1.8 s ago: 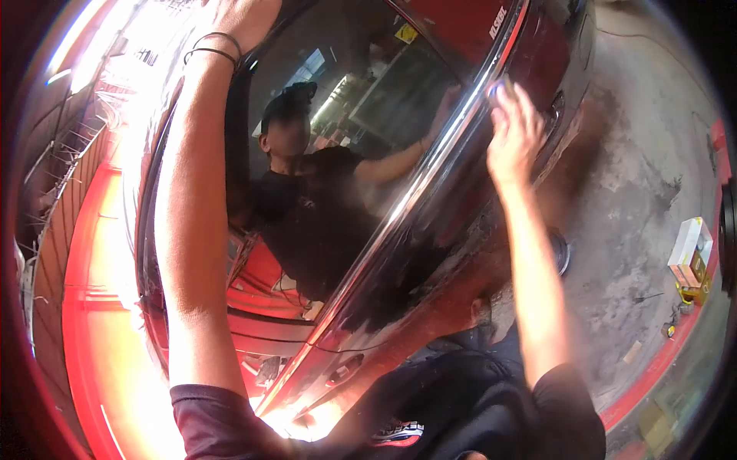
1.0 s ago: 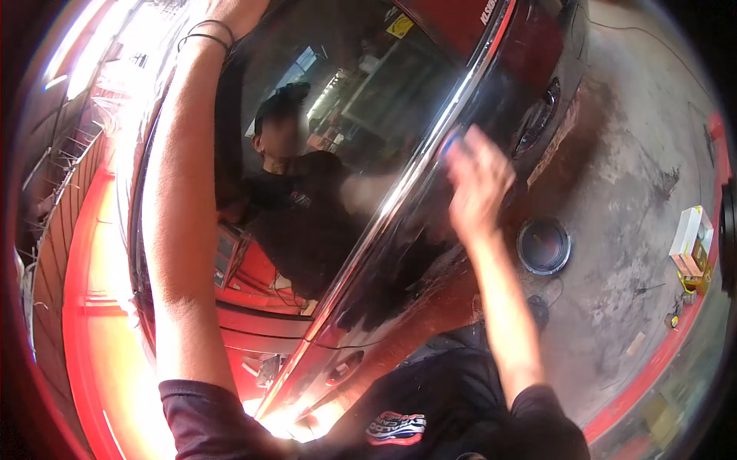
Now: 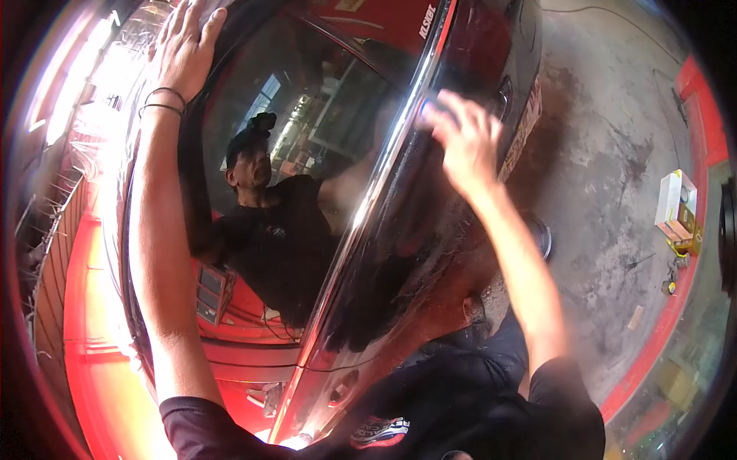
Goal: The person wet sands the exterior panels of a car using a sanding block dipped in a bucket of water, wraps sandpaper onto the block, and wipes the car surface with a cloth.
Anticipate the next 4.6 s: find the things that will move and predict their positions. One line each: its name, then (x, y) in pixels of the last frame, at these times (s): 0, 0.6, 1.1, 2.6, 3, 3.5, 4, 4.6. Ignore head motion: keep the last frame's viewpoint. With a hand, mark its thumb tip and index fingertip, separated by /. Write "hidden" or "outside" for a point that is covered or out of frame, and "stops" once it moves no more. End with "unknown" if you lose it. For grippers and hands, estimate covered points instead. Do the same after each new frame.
blue sanding block wrapped in gray sandpaper: (430, 113) (439, 98) (439, 98) (541, 101) (644, 182) (683, 236) (694, 179) (669, 94)
right hand: (442, 130)/(424, 113) (435, 122)/(440, 95) (435, 117)/(440, 93) (541, 110)/(539, 91) (654, 282)/(655, 276) (683, 241)/(683, 235) (691, 179)/(690, 176) (668, 97)/(664, 92)

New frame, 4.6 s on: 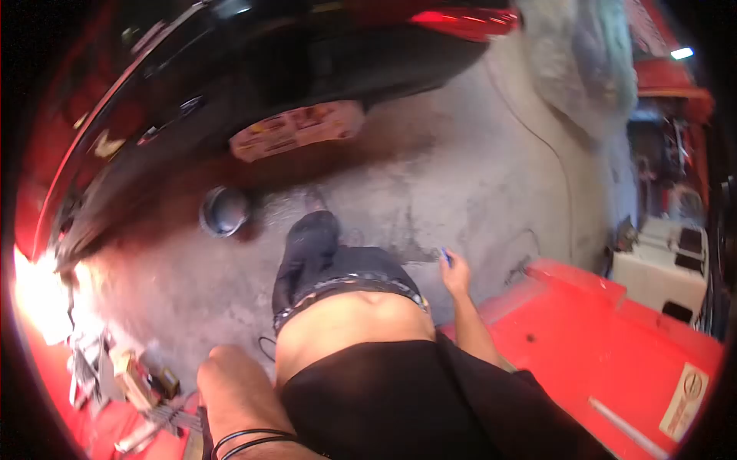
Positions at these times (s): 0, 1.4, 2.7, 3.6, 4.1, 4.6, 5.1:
blue sanding block wrapped in gray sandpaper: (446, 258) (206, 101) (154, 59) (196, 30) (152, 51) (146, 62) (173, 38)
left hand: outside (177, 118)/(178, 98) (166, 42)/(154, 53) (212, 21)/(192, 30) (164, 39)/(149, 49) (154, 50)/(141, 60) (185, 27)/(170, 36)
right hand: (439, 258)/(446, 251) (223, 83)/(224, 85) outside outside outside unknown

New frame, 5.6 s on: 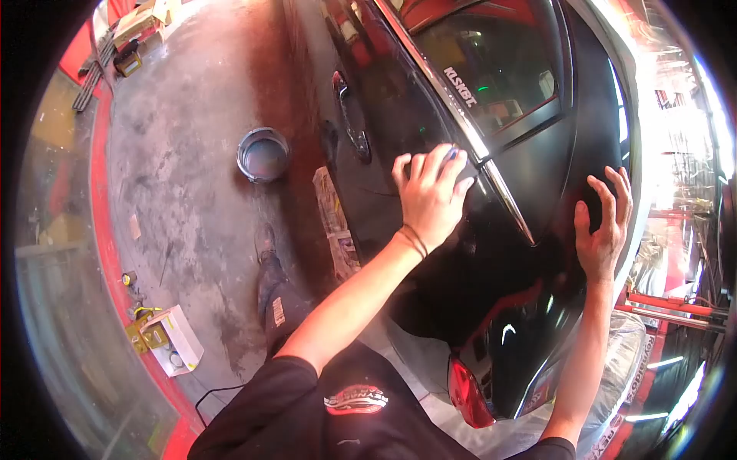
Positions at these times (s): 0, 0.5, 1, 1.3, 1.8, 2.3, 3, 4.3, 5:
blue sanding block wrapped in gray sandpaper: (454, 158) (419, 108) (418, 180) (394, 174) (405, 161) (404, 139) (384, 84) (397, 156) (388, 164)
left hand: (468, 182)/(463, 160) (438, 135)/(430, 113) (429, 186)/(413, 170) (401, 175)/(385, 167) (415, 172)/(402, 150) (407, 158)/(404, 131) (391, 94)/(379, 77) (409, 165)/(391, 144) (397, 170)/(379, 154)

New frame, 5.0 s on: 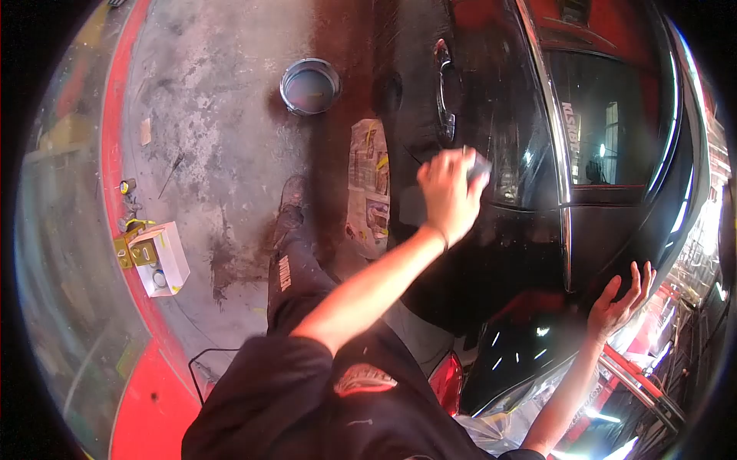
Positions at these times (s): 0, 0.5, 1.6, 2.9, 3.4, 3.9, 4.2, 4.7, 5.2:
blue sanding block wrapped in gray sandpaper: (477, 168) (474, 161) (485, 179) (506, 184) (483, 160) (499, 115) (505, 86) (496, 85) (497, 66)
left hand: (483, 177)/(472, 154) (482, 171)/(469, 149) (480, 200)/(493, 192) (518, 206)/(520, 191) (487, 173)/(482, 150) (503, 128)/(498, 106) (510, 94)/(502, 76) (500, 97)/(495, 76) (502, 78)/(495, 56)
right hand: (624, 274)/(639, 261) (622, 275)/(636, 262) (620, 278)/(636, 264) (609, 241)/(617, 224) (624, 269)/(638, 254) (627, 271)/(641, 257) (627, 276)/(641, 262) stops

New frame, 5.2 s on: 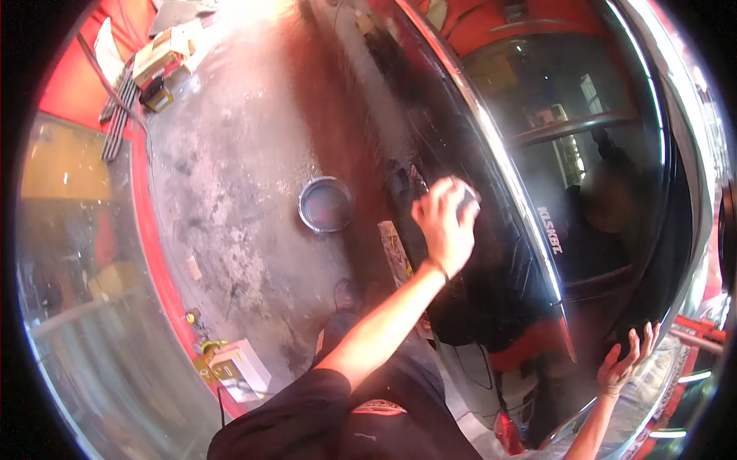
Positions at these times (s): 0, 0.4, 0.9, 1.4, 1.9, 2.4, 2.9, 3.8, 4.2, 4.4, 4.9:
blue sanding block wrapped in gray sandpaper: (465, 195) (457, 185) (438, 208) (410, 204) (506, 248) (476, 184) (492, 223) (438, 92) (448, 97) (490, 198) (494, 195)
left hand: (473, 205)/(459, 187) (469, 190)/(453, 173) (439, 190)/(450, 183) (426, 169)/(453, 194) unknown
right hand: (624, 344)/(637, 330) (629, 345)/(640, 331) (501, 268)/(494, 258) (429, 241)/(427, 189) (496, 228)/(513, 244) (460, 170)/(480, 171) (487, 205)/(500, 222) (428, 88)/(446, 86) (439, 91)/(454, 94) (486, 185)/(497, 195) (481, 181)/(498, 189)

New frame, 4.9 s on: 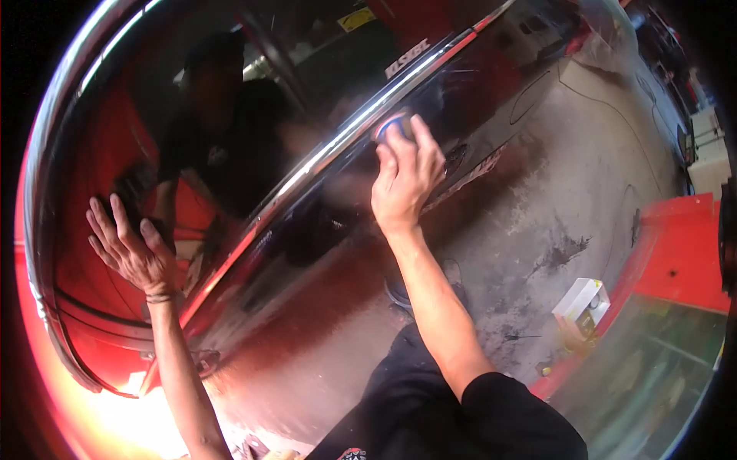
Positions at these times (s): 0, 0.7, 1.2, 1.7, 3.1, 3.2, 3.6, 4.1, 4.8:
blue sanding block wrapped in gray sandpaper: (395, 130) (475, 62) (421, 99) (419, 115) (489, 58) (494, 67) (450, 101) (493, 90) (506, 89)
right hand: (381, 148)/(389, 129) (466, 77)/(469, 62) (417, 107)/(424, 92) (412, 127)/(424, 108) (481, 73)/(485, 56) (486, 83)/(492, 67) (437, 114)/(450, 96) (480, 89)/(495, 87) (496, 84)/(511, 88)

